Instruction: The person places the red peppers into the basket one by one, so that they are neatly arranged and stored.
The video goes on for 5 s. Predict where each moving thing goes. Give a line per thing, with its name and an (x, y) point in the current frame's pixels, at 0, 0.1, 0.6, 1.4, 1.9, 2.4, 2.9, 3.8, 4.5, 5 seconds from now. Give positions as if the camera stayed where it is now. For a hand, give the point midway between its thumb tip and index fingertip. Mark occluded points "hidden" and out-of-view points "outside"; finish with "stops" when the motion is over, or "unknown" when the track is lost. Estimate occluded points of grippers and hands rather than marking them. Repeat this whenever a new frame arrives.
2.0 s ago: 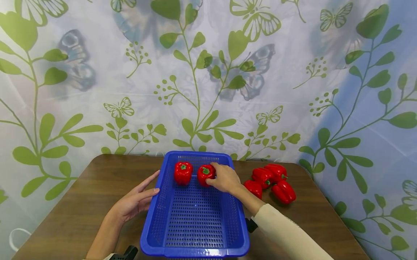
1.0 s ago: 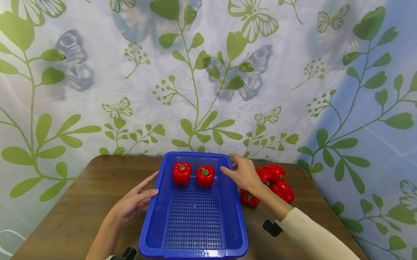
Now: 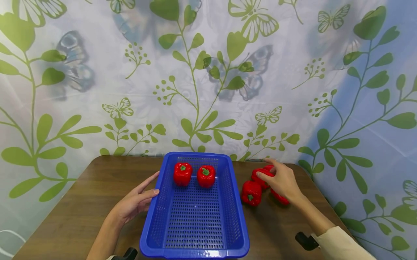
red bell pepper: (281, 194) (281, 194) (281, 194) (282, 192) (282, 192) (281, 192) (281, 192) (279, 182) (259, 170) (239, 165)
right hand: (265, 168) (268, 168) (282, 177) (284, 184) (284, 184) (283, 186) (283, 186) (282, 178) (262, 165) (243, 159)

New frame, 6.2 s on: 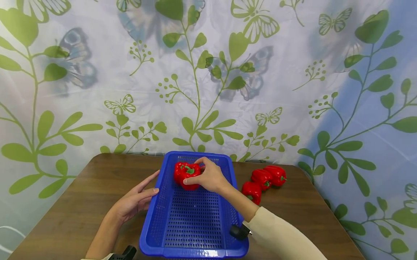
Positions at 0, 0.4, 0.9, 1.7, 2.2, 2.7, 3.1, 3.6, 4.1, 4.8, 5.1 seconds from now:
red bell pepper: (190, 177) (185, 182) (183, 186) (180, 193) stops
right hand: (192, 173) (186, 178) (184, 183) (182, 193) (182, 193) (182, 192) (183, 190) (190, 183) (201, 175) (226, 171) (236, 172)

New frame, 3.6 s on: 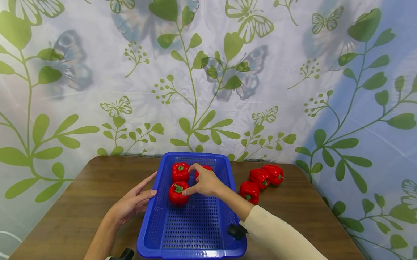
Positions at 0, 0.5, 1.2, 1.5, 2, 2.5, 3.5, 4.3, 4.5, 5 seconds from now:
right hand: (189, 183) (199, 175) (224, 170) (234, 171) (244, 180) (247, 182) (251, 188) (249, 191) stops

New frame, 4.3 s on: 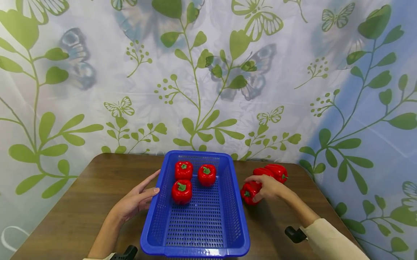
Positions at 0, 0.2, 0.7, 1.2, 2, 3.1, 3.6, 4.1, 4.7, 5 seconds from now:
red bell pepper: (251, 193) (251, 193) (251, 192) (253, 196) (255, 184) (240, 167) (230, 169) (219, 177) (218, 184) (216, 185)
right hand: (253, 193) (253, 193) (252, 192) (254, 193) (255, 181) (242, 164) (233, 164) (223, 173) (221, 181) (217, 181)

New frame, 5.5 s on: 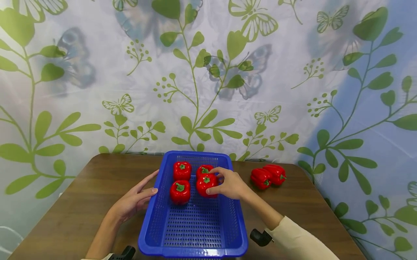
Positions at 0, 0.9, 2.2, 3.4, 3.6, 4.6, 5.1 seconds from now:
right hand: (211, 183) (208, 186) (210, 184) (209, 187) (210, 185) (237, 166) (257, 161)

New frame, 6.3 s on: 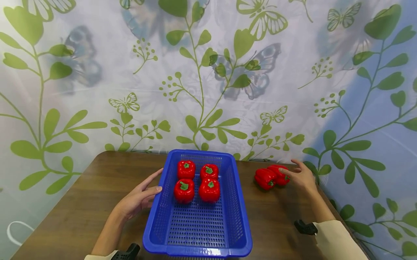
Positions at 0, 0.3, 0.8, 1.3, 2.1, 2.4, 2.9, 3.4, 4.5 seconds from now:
red bell pepper: (280, 176) (280, 176) (280, 176) (279, 175) (284, 167) (281, 164) (269, 158) (254, 156) (231, 166)
right hand: (291, 164) (291, 167) (289, 170) (289, 172) (294, 164) (291, 160) (278, 152) (262, 151) (236, 165)

